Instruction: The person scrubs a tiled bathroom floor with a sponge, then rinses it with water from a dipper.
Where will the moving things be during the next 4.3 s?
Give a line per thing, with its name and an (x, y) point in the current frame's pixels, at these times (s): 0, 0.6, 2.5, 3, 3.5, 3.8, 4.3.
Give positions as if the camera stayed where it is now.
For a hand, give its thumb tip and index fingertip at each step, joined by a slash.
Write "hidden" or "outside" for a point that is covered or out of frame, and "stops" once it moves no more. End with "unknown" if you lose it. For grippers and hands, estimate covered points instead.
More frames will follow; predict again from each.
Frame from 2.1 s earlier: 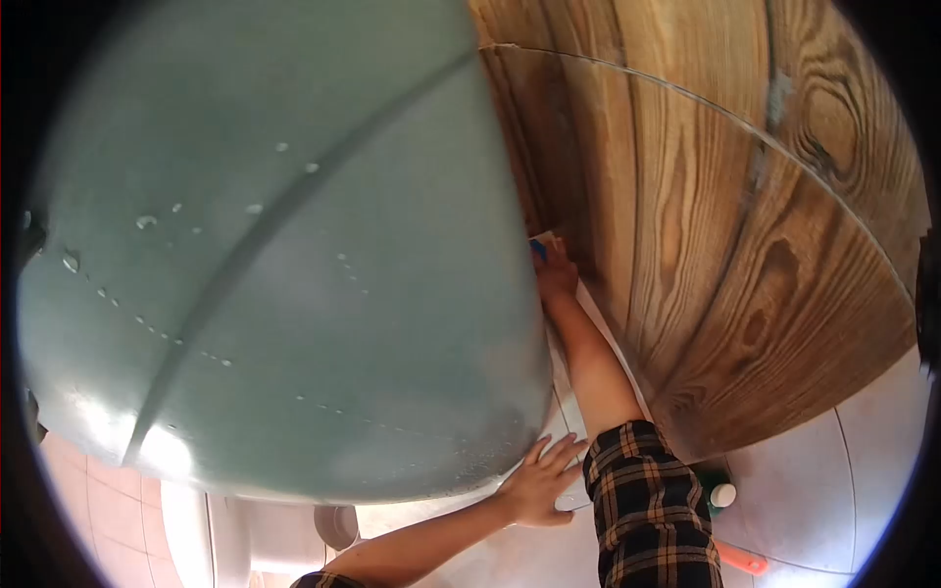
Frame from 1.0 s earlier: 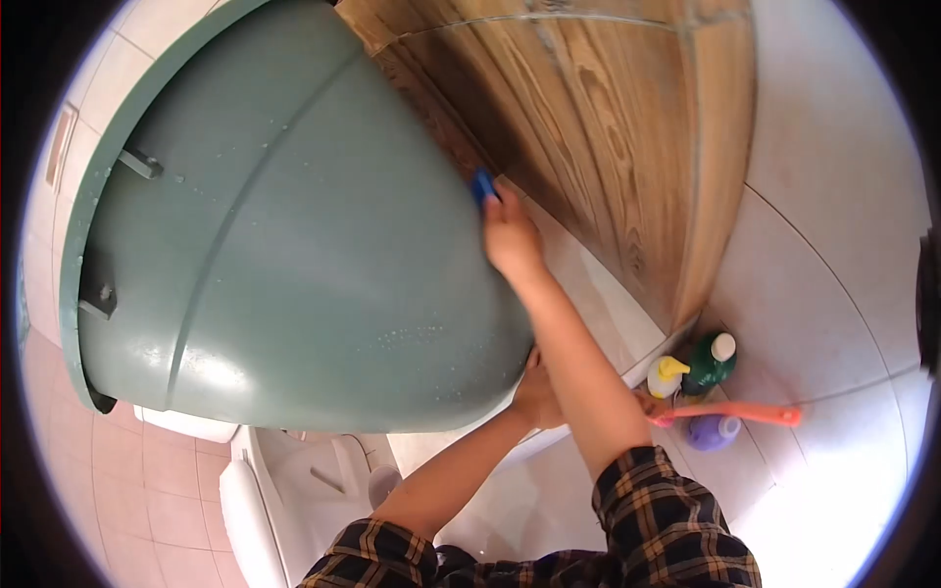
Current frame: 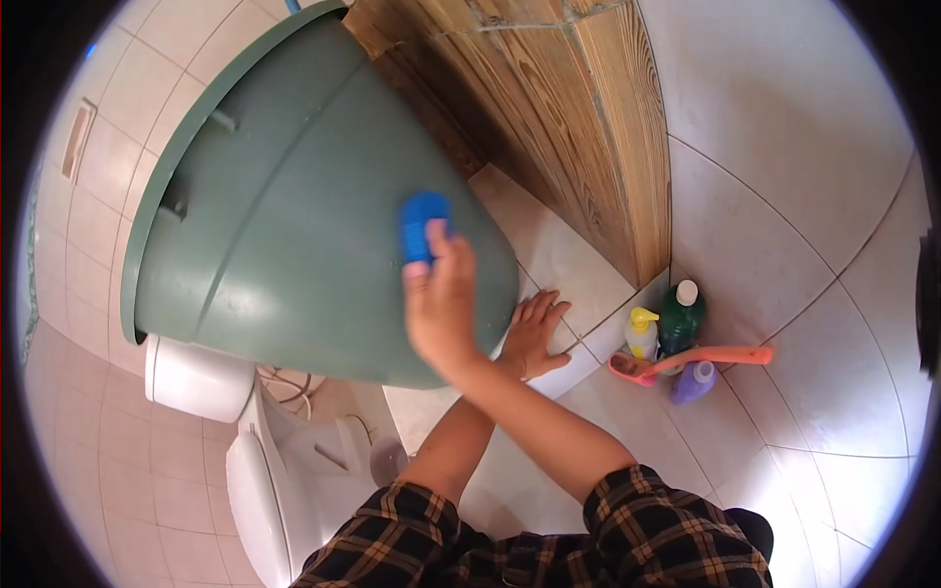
blue scrub brush: (425, 229) (406, 247) (623, 414) stops
left hand: (565, 356)/(567, 306) (459, 464)/(472, 432) unknown
right hand: (415, 263)/(441, 226) (395, 280)/(424, 239) unknown

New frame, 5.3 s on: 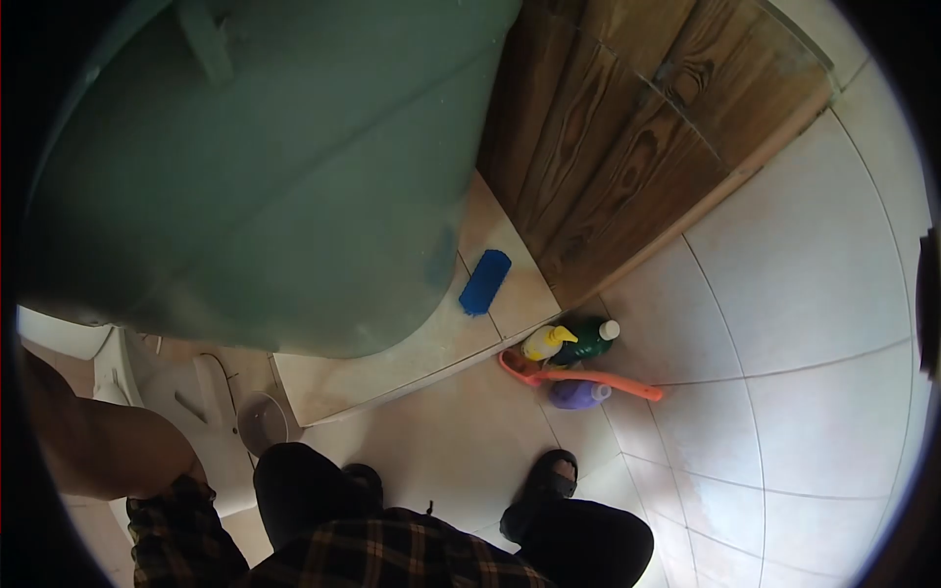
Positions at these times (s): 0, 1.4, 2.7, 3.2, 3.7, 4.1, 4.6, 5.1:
gray plastic water dipper: (265, 423) (265, 423) (265, 423) (259, 431) (249, 430) (174, 479) (354, 514) (413, 439)
right hand: (606, 483)/(641, 456) (557, 357)/(583, 340) (711, 446)/(689, 427) (570, 492)/(570, 472) (584, 480)/(587, 462) (464, 472)/(469, 446) (421, 382)/(395, 390) (467, 371)/(447, 362)

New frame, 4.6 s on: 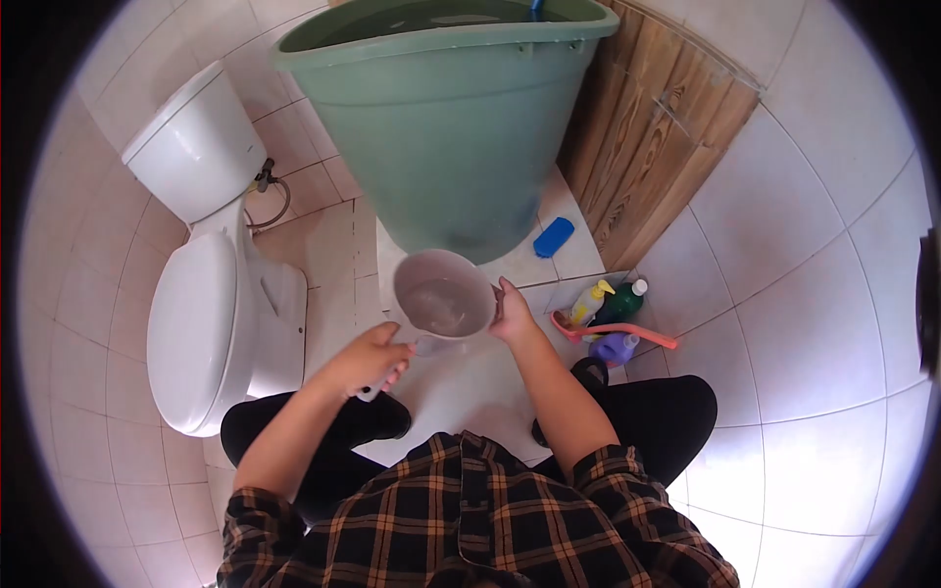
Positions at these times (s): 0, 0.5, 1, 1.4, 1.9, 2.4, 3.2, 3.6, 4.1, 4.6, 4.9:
gray plastic water dipper: (443, 300) (497, 273) (445, 278) (383, 283) (375, 284) (384, 286) (399, 290) (457, 258) (541, 245) (594, 230) (555, 243)
left hand: (413, 346)/(406, 344) (480, 320)/(466, 308) (412, 315)/(407, 316) (356, 336)/(352, 327) (353, 329)/(353, 323) (360, 327)/(361, 323) (381, 331)/(376, 326) (435, 310)/(426, 310) (518, 272)/(515, 278) (556, 216)/(554, 226) (508, 257)/(508, 269)
right hand: (500, 276)/(478, 280) (534, 279)/(521, 270) (518, 292)/(515, 299) (506, 466)/(502, 461) (507, 471)/(502, 469) (505, 475)/(500, 474) (537, 274)/(551, 260) (534, 236)/(549, 219) (552, 277)/(560, 253) (556, 260)/(560, 242) (555, 256)/(555, 241)

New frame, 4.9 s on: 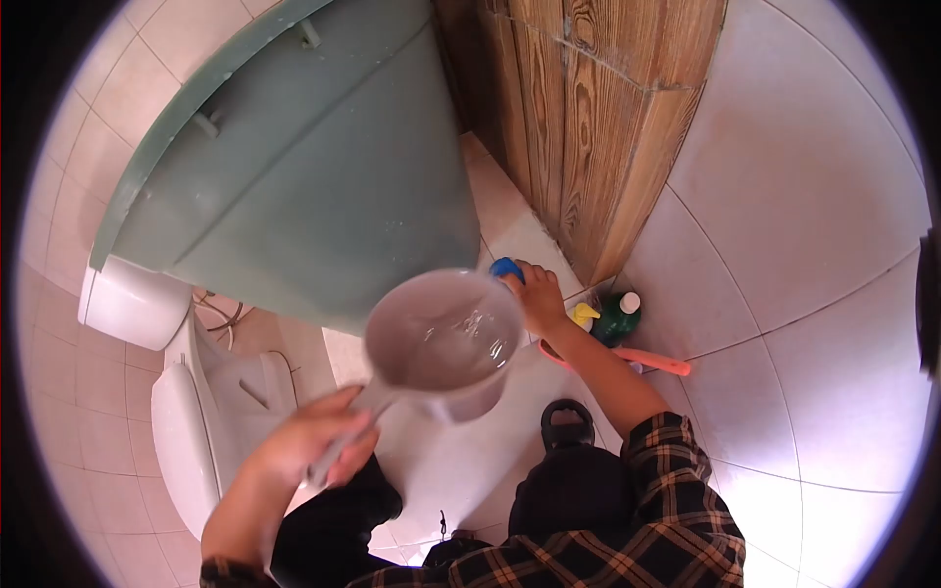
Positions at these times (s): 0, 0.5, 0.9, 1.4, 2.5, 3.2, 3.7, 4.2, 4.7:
blue scrub brush: (509, 273) (488, 279) (499, 244) (481, 294) (544, 281) (512, 309) (517, 294) (499, 303) (504, 312)
gray plastic water dipper: (444, 344) (343, 425) (328, 423) (336, 416) (356, 417) (355, 419) (354, 418) (348, 419) (276, 428)
left hand: (362, 410)/(382, 407) (304, 496)/(316, 486) (292, 484)/(307, 483) (291, 475)/(308, 469) (308, 470)/(322, 467) (307, 472)/(320, 470) (311, 470)/(322, 477) (304, 475)/(319, 474) (227, 485)/(255, 478)
right hand: (507, 294)/(503, 274) (491, 288)/(493, 272) (499, 266)/(500, 253) (489, 311)/(489, 298) (530, 301)/(533, 284) (515, 320)/(510, 307) (518, 313)/(515, 296) (504, 322)/(496, 306) (503, 327)/(500, 317)

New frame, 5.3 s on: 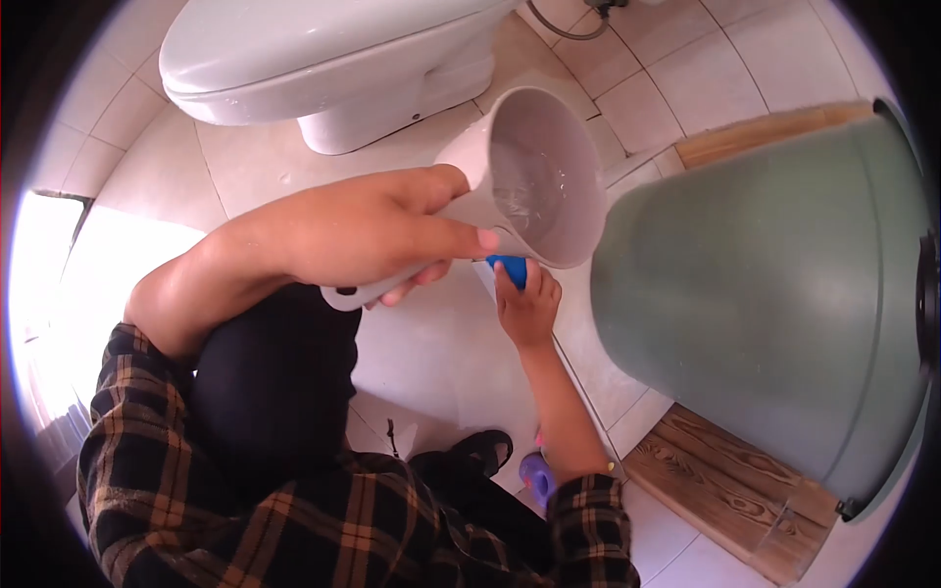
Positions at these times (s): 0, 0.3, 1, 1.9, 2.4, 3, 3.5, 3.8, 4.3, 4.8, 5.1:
blue scrub brush: (510, 270) (552, 322) (561, 303) (519, 252) (540, 256) hidden hidden hidden hidden hidden (534, 206)
gray plastic water dipper: (526, 179) (436, 160) (395, 132) (383, 119) (387, 127) (364, 129) (350, 131) (347, 135) (348, 138) (349, 140) (354, 149)
left hand: (486, 240)/(457, 234) (425, 223)/(392, 229) (382, 190)/(366, 205) (360, 176)/(362, 187) (356, 181)/(360, 186) (341, 181)/(340, 191) (332, 180)/(330, 191) (325, 183)/(322, 195) (326, 187)/(324, 198) (325, 190)/(322, 197) (325, 204)/(316, 208)
right hand: (502, 288)/(502, 268) (535, 333)/(542, 316) (544, 308)/(560, 297) (514, 248)/(536, 225) (527, 261)/(545, 240) (539, 214)/(542, 199) (513, 211)/(523, 209) (509, 223)/(515, 221) (544, 209)/(544, 206) (539, 205)/(546, 204) (535, 215)/(537, 207)

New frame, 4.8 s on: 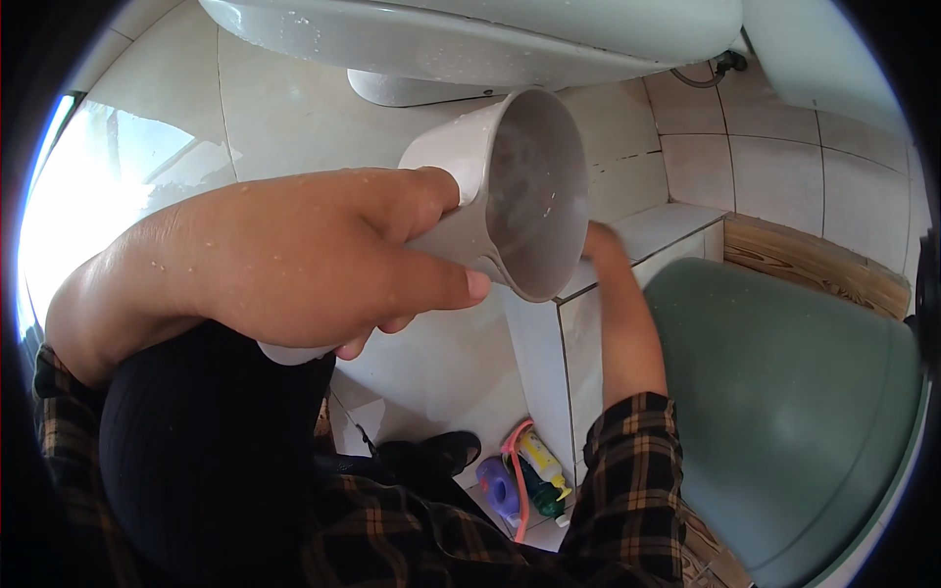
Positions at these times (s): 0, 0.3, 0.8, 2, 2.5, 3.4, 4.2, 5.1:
blue scrub brush: hidden (589, 246) (641, 239) (706, 398) (724, 507) (561, 433) (743, 548) (711, 429)
gray plastic water dipper: (507, 193) (510, 211) (549, 237) (716, 361) (755, 523) (666, 566) (650, 559) (589, 557)
left hand: (464, 286)/(424, 253) (457, 305)/(411, 269) (489, 324)/(448, 285) (652, 438)/(618, 383) (683, 581)/(662, 551) outside/(579, 568) (598, 581)/(583, 565) outside/(533, 565)
right hand: (584, 235)/(589, 235) (588, 257)/(590, 247) (626, 254)/(647, 239) (697, 430)/(707, 404) (710, 527)/(727, 513) (583, 441)/(575, 421) (749, 552)/(765, 539) (708, 448)/(723, 425)

